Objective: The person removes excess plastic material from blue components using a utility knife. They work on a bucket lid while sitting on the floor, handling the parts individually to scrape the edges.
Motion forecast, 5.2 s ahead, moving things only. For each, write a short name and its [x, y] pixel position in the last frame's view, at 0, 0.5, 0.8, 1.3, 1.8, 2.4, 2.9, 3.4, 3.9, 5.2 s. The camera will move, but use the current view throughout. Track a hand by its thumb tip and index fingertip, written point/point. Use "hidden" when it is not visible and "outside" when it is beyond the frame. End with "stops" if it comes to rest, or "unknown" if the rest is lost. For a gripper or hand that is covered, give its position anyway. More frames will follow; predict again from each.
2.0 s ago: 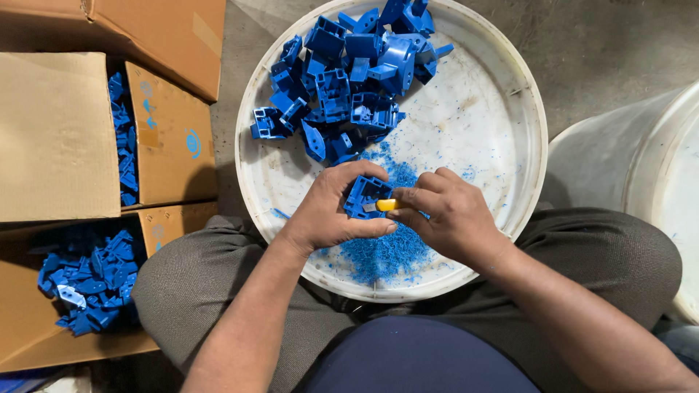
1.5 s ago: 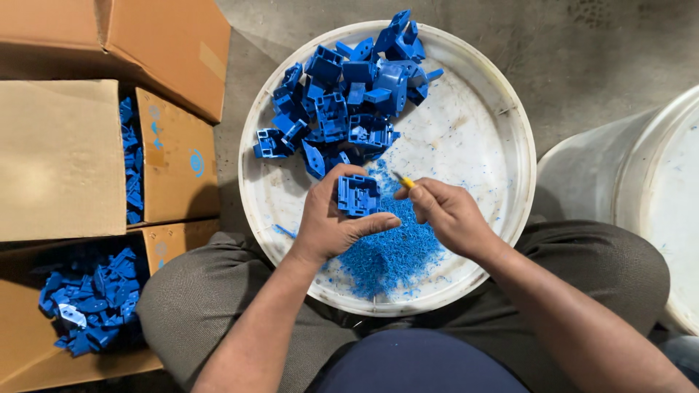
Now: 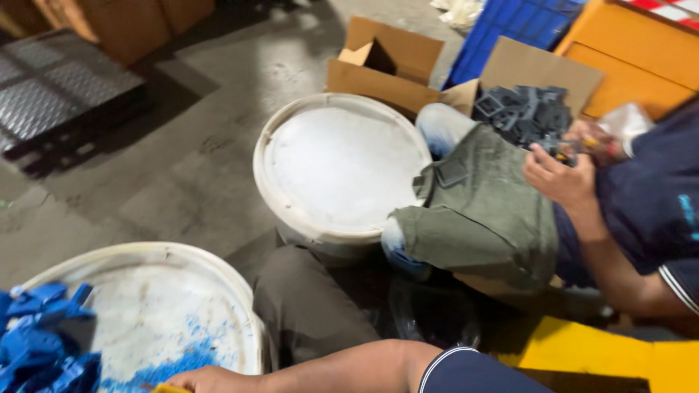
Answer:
yellow utility knife: [177, 376] [189, 389] outside [187, 383] outside outside outside [211, 390] [228, 311] [117, 246]

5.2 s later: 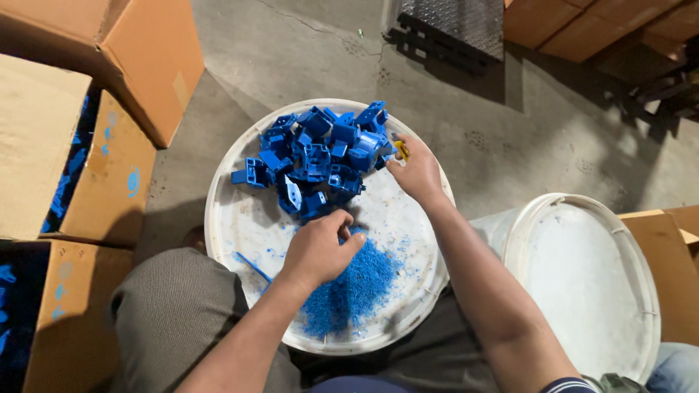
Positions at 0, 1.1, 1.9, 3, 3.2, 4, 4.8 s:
yellow utility knife: [402, 150] [392, 252] [371, 265] [381, 255] [366, 258] [344, 281] [340, 282]
blue plastic housing: [369, 150] [380, 249] [363, 274] [321, 261] [321, 275] [346, 288] [342, 292]
left hand: [364, 237]/[350, 225] [373, 239]/[368, 226] [337, 270]/[336, 253] [305, 245]/[311, 233] [308, 234]/[315, 235] [331, 256]/[329, 245] [330, 257]/[329, 245]
right hand: [390, 163]/[399, 139] [380, 261]/[388, 247] [356, 275]/[355, 261] [365, 263]/[363, 253] [362, 264]/[354, 246] [313, 317]/[340, 284] [311, 321]/[340, 285]

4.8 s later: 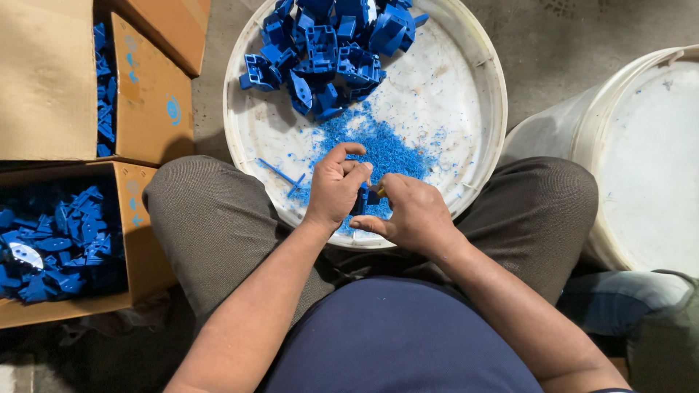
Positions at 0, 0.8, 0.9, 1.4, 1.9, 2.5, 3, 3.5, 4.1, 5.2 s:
yellow utility knife: [380, 191] [377, 200] [376, 205] [378, 196] [377, 199] [377, 199] [377, 201] [377, 208] [394, 180] [381, 187]
left hand: [369, 166]/[369, 154] [368, 163]/[368, 154] [368, 162]/[367, 153] [369, 163]/[368, 153] [371, 164]/[370, 155] [370, 163]/[369, 156] [368, 162]/[366, 154] [367, 160]/[365, 152] [356, 149]/[360, 174] [362, 155]/[364, 179]
right hand: [353, 229]/[382, 194] [351, 221]/[382, 207] [348, 220]/[379, 209] [347, 223]/[382, 202] [346, 221]/[382, 205] [348, 219]/[379, 209] [348, 219]/[386, 210] [348, 219]/[386, 215] [364, 201]/[385, 183] [349, 218]/[382, 193]

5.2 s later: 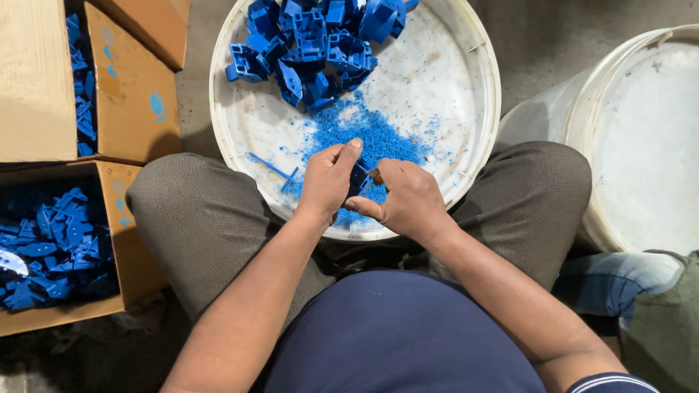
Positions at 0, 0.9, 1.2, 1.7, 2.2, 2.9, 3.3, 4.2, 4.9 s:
yellow utility knife: [377, 175] [387, 172] [388, 176] [387, 177] [379, 180] [403, 177] [395, 176] [377, 174] [376, 174]
blue plastic housing: [357, 180] [361, 157] [362, 154] [357, 171] [350, 173] [352, 175] [350, 177] [357, 180] [355, 184]
left hand: [356, 142]/[359, 167] [360, 162]/[357, 160] [363, 162]/[359, 159] [359, 138]/[353, 156] [343, 130]/[335, 159] [350, 132]/[339, 161] [345, 130]/[341, 159] [366, 143]/[359, 164] [365, 142]/[357, 164]
right hand: [345, 207]/[378, 181] [360, 185]/[390, 181] [363, 183]/[387, 182] [370, 181]/[383, 181] [365, 184]/[363, 177] [360, 187]/[364, 178] [379, 165]/[370, 163] [348, 211]/[378, 177] [347, 213]/[379, 178]

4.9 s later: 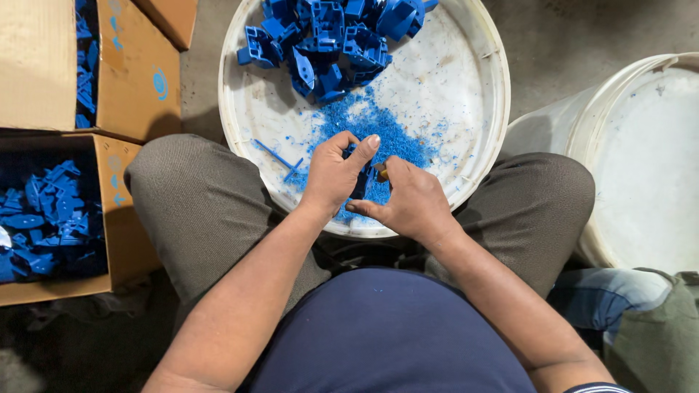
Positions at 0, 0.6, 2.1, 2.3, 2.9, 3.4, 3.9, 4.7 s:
yellow utility knife: [383, 172] [380, 184] [383, 183] [382, 185] [385, 182] [389, 178] [389, 182] [399, 175]
blue plastic housing: [362, 181] [361, 175] [362, 172] [362, 172] [361, 166] [364, 160] [366, 157] [359, 177]
left hand: [376, 139]/[365, 161] [375, 136]/[362, 158] [371, 133]/[364, 156] [370, 132]/[363, 156] [351, 126]/[353, 150] [341, 126]/[351, 144] [345, 126]/[350, 147] [369, 139]/[366, 152]
right hand: [352, 210]/[386, 176] [350, 203]/[386, 190] [351, 201]/[385, 189] [350, 203]/[389, 191] [356, 196]/[390, 191] [365, 181]/[390, 192] [368, 181]/[387, 190] [382, 169]/[389, 172]

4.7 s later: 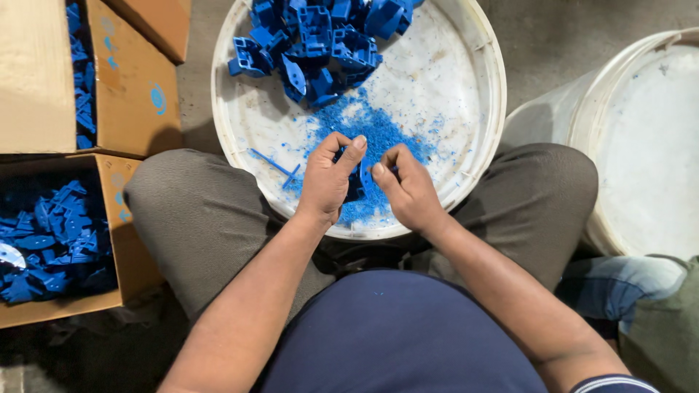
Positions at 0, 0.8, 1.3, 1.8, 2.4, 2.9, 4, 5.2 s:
yellow utility knife: [393, 174] [409, 195] [408, 174] [381, 186] [380, 177] [380, 176] [402, 168] [397, 177]
blue plastic housing: [354, 178] [379, 177] [383, 164] [341, 153] [353, 172] [356, 172] [375, 152] [364, 171]
left hand: [361, 140]/[359, 153] [384, 173]/[392, 166] [392, 136]/[382, 146] [345, 125]/[345, 136] [347, 137]/[345, 154] [348, 135]/[348, 153] [379, 137]/[371, 137] [346, 142]/[357, 154]
right hand: [376, 169]/[384, 171] [386, 194]/[403, 191] [403, 170]/[402, 174] [367, 202]/[367, 164] [349, 198]/[377, 179] [349, 198]/[378, 181] [387, 182]/[399, 181] [373, 198]/[393, 181]

